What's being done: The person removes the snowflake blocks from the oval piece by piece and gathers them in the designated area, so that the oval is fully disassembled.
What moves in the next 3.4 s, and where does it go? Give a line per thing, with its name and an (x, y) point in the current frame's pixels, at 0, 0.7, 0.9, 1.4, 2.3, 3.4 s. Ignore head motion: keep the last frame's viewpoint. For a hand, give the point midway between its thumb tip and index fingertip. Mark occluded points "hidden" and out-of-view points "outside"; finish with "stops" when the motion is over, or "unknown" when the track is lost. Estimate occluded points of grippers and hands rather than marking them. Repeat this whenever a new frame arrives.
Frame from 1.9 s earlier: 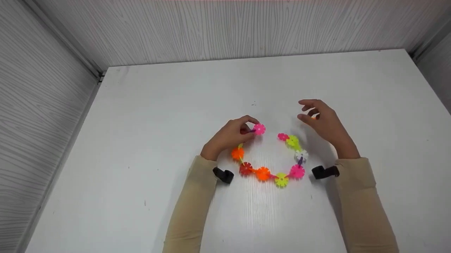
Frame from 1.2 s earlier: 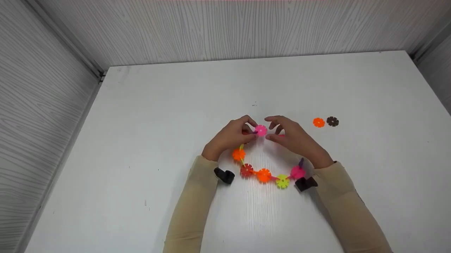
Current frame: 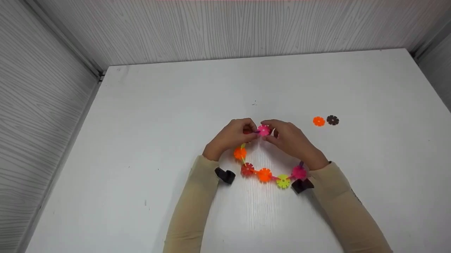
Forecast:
pink snowflake block: (264, 131) (267, 129) (270, 126) (289, 115) (304, 118) (305, 128)
left hand: (254, 132) (255, 129) (255, 129) (252, 133) (251, 135) (245, 135)
right hand: (260, 128) (263, 126) (267, 124) (284, 114) (300, 116) (302, 126)

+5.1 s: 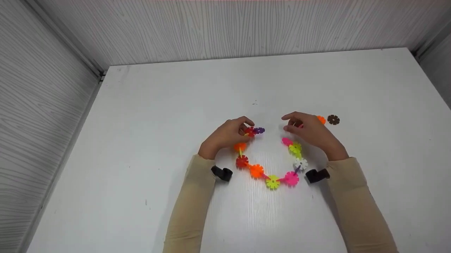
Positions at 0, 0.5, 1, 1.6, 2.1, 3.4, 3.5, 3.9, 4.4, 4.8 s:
purple snowflake block: (259, 130) (262, 127) (264, 128) (268, 129) (269, 128) (288, 121) (291, 121) (304, 120) (314, 122) (318, 127)
left hand: (249, 130) (251, 127) (254, 127) (259, 128) (258, 128) (254, 128) stops
right hand: (280, 121) (266, 126) (263, 128) (264, 129) (263, 128) (287, 119) (290, 118) (302, 118) (312, 119) (317, 124)

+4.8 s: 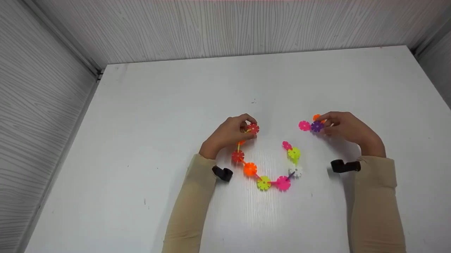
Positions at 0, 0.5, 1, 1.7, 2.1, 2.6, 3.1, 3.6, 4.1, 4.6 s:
chain of colorful snowflake blocks: (264, 183) (263, 183) (264, 184) (262, 184) (263, 185) (252, 183) (246, 183) (245, 182) (240, 181) (240, 181)
red snowflake block: (253, 129) (253, 129) (253, 130) (256, 130) (257, 131) (259, 128) (261, 129) (264, 130) (266, 129) (268, 130)
orange snowflake block: (241, 143) (241, 143) (241, 144) (243, 144) (244, 144) (244, 131) stops
right hand: (316, 123) (317, 126) (316, 126) (305, 115) (286, 118) (267, 125) (259, 128) (259, 128) (261, 129) (263, 127)

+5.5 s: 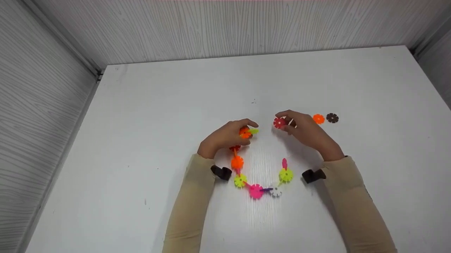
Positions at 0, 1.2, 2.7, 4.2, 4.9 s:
red snowflake block: (279, 122) (317, 127) (330, 129) stops
right hand: (275, 120) (314, 122) (327, 124) (278, 124) (265, 132)

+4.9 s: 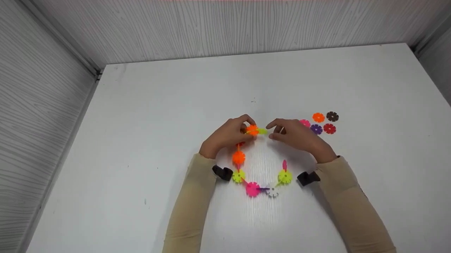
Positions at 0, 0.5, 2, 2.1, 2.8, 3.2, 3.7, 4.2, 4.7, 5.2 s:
yellow snowflake block: (262, 131) (265, 132) (266, 132) (267, 131) (272, 130) (279, 128) (288, 124) (296, 125) (302, 132) (305, 136)
right hand: (265, 131) (262, 134) (263, 132) (263, 130) (268, 128) (274, 125) (287, 118) (296, 120) (301, 127) (303, 131)

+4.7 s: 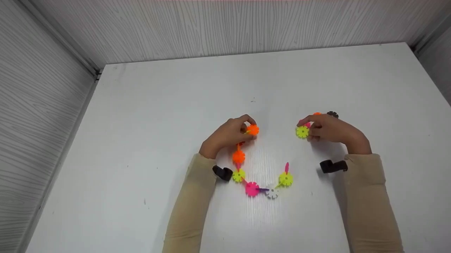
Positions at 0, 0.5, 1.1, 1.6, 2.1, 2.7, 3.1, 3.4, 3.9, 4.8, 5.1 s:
orange snowflake block: (253, 130) (253, 130) (254, 130) (256, 129) (260, 130) (264, 132) (264, 131) (266, 130) (266, 132) (271, 124) (280, 119)
right hand: (301, 126) (303, 131) (301, 123) (289, 119) (272, 124) (263, 130) (263, 128) (262, 128) (263, 130) (268, 123) (277, 118)

